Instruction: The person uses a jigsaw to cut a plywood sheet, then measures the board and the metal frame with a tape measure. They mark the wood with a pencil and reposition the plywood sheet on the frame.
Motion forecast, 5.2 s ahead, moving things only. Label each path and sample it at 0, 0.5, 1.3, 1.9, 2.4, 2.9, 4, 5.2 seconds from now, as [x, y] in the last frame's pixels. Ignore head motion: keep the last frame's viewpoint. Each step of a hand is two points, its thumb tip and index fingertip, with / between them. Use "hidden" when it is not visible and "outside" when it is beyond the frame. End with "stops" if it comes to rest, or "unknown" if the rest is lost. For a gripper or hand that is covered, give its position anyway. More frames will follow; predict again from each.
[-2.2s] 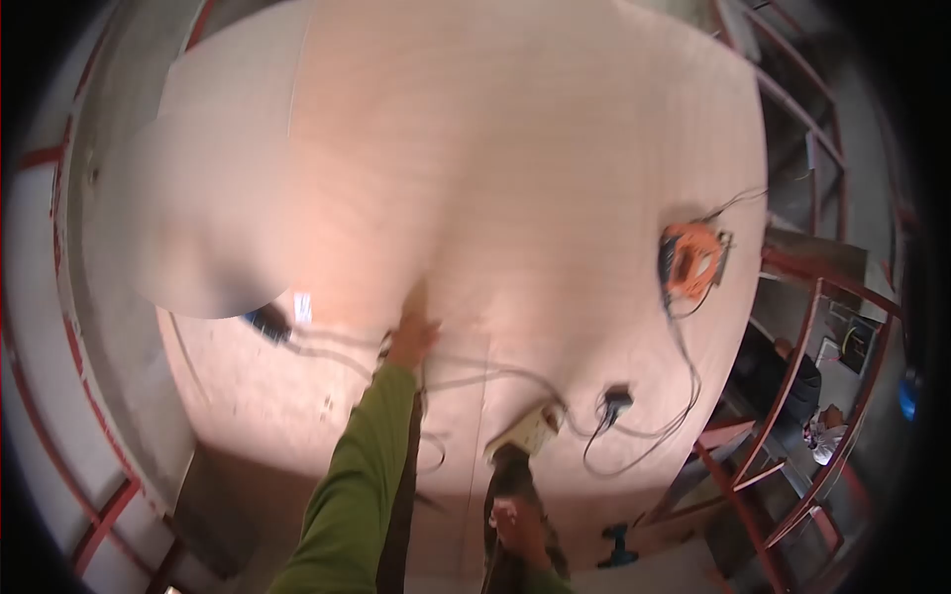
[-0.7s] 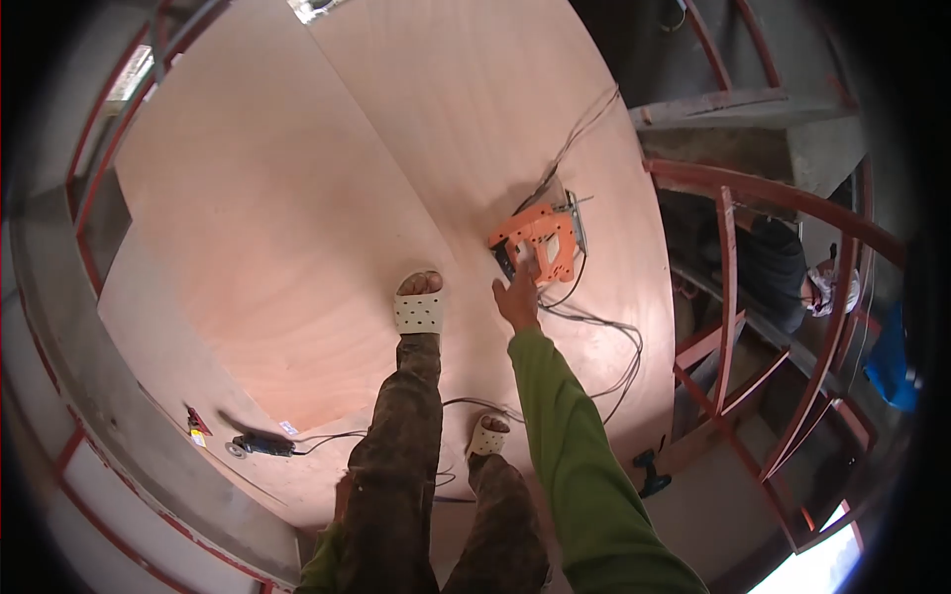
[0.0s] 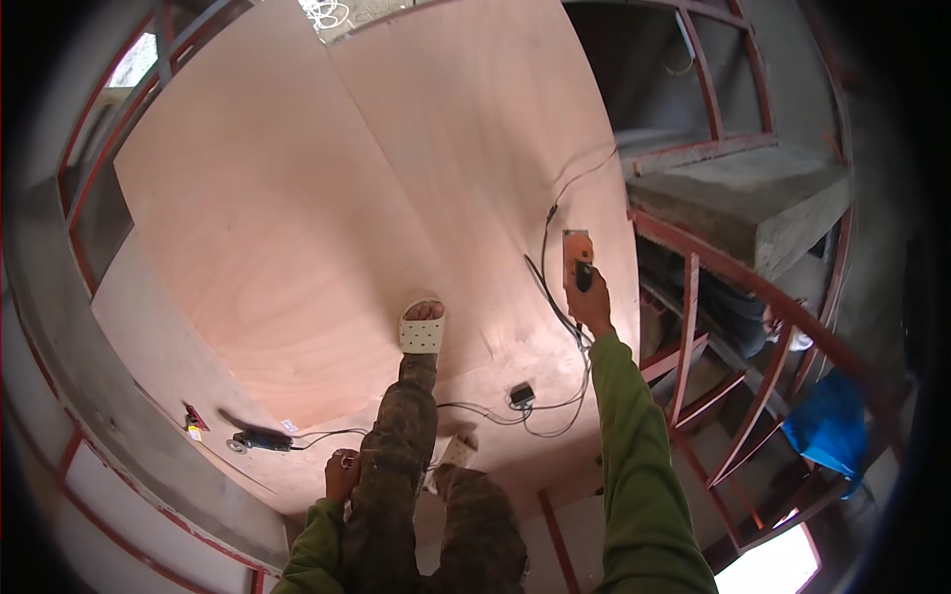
orange jigsaw: [578, 263] [704, 286] hidden hidden outside outside outside outside
left hand: [358, 454]/[355, 455] [417, 419]/[403, 411] [544, 523]/[535, 520] [575, 285]/[545, 274] outside/[302, 4] [265, 2]/[266, 13] outside outside
right hand: [565, 281]/[573, 276] [701, 328]/[710, 305] unknown

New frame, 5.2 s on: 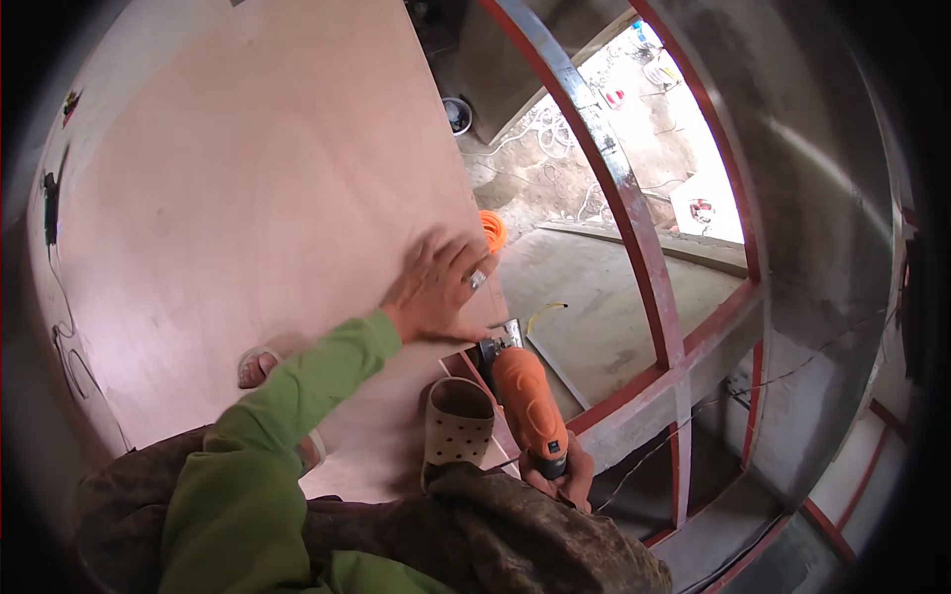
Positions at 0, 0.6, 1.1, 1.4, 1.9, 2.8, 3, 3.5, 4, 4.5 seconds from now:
left hand: [493, 328]/[483, 272] [489, 335]/[501, 260] [489, 334]/[500, 260] [489, 333]/[500, 260] [487, 333]/[475, 265] [485, 330]/[472, 268] stops
right hand: [534, 451]/[533, 428] [530, 454]/[542, 433] [554, 446]/[542, 428] [546, 444]/[539, 429] [523, 450]/[537, 431] [522, 446]/[538, 422] [527, 450]/[539, 425] [530, 448]/[540, 422] [530, 445]/[538, 424] [528, 440]/[536, 424]

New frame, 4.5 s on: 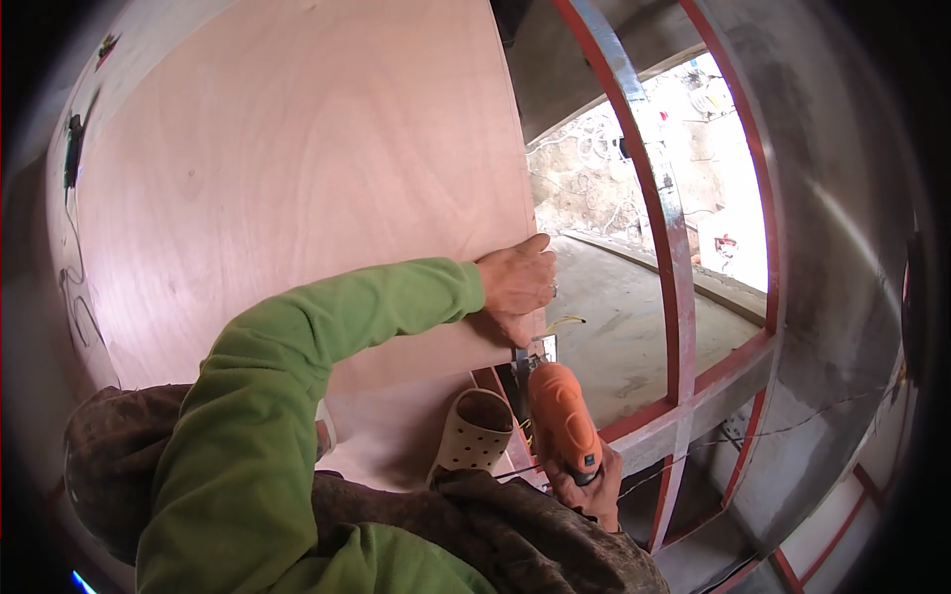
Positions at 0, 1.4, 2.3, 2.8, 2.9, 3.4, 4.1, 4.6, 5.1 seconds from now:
left hand: [523, 343]/[521, 291] [522, 338]/[520, 291] [520, 331]/[519, 293] [521, 330]/[518, 297] [521, 328]/[518, 295] [520, 333]/[520, 293] [523, 335]/[526, 293] [521, 333]/[525, 258] [522, 320]/[522, 265]

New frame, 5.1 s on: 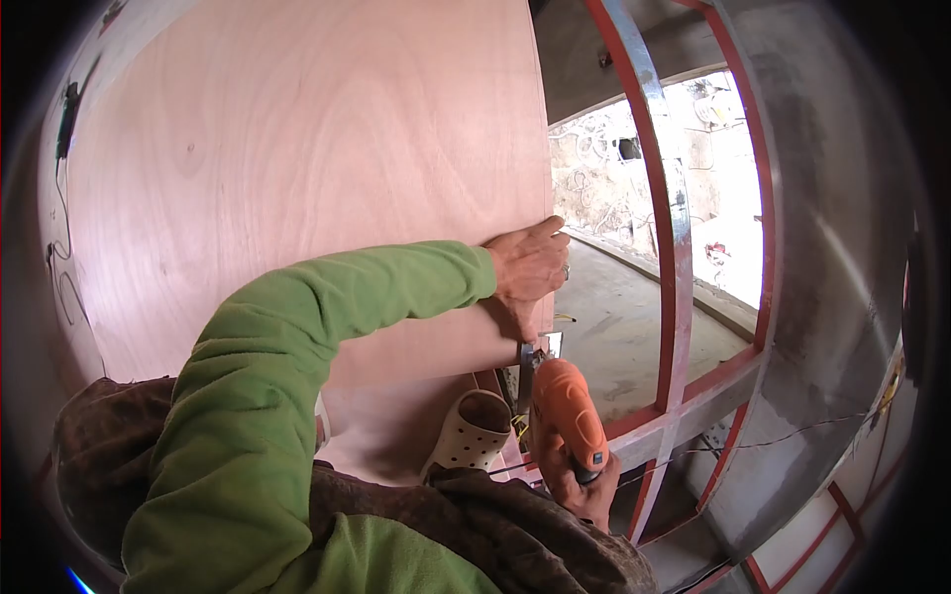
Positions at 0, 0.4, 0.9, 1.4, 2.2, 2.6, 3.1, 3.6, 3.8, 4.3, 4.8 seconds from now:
right hand: [560, 457]/[564, 446] [561, 457]/[565, 447] [563, 453]/[568, 442] [563, 453]/[568, 439] [565, 451]/[567, 438] [566, 451]/[568, 436] [565, 450]/[568, 436] [566, 451]/[569, 437] [565, 452]/[567, 438] [571, 447]/[573, 430] [563, 439]/[569, 425]

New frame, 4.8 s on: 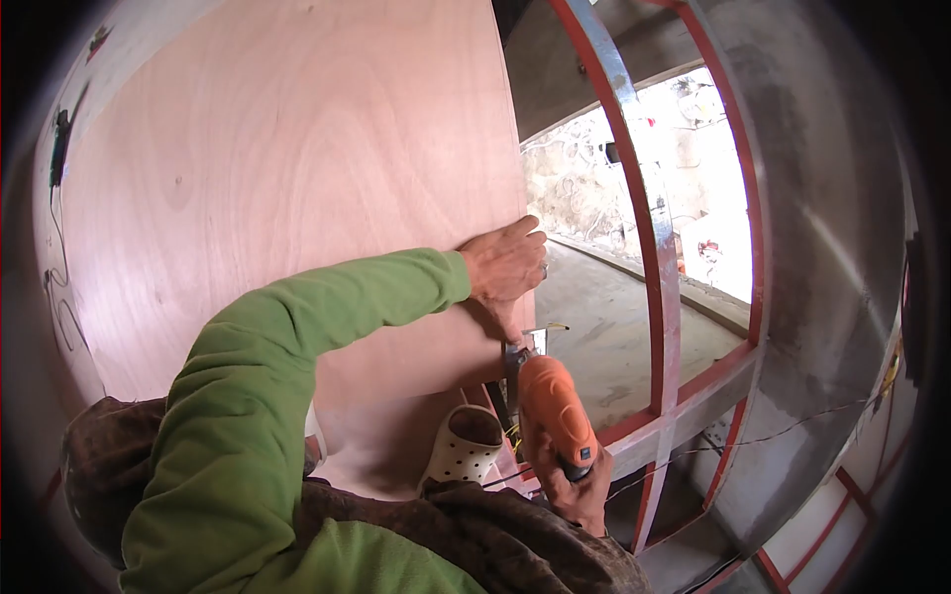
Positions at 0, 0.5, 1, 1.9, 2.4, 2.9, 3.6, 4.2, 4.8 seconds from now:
left hand: [517, 335]/[517, 270] [515, 336]/[515, 271] [514, 334]/[513, 270] [514, 327]/[507, 270] [516, 334]/[515, 273] [458, 157]/[508, 102] [501, 306]/[532, 233] [523, 335]/[515, 265] [522, 329]/[514, 268]

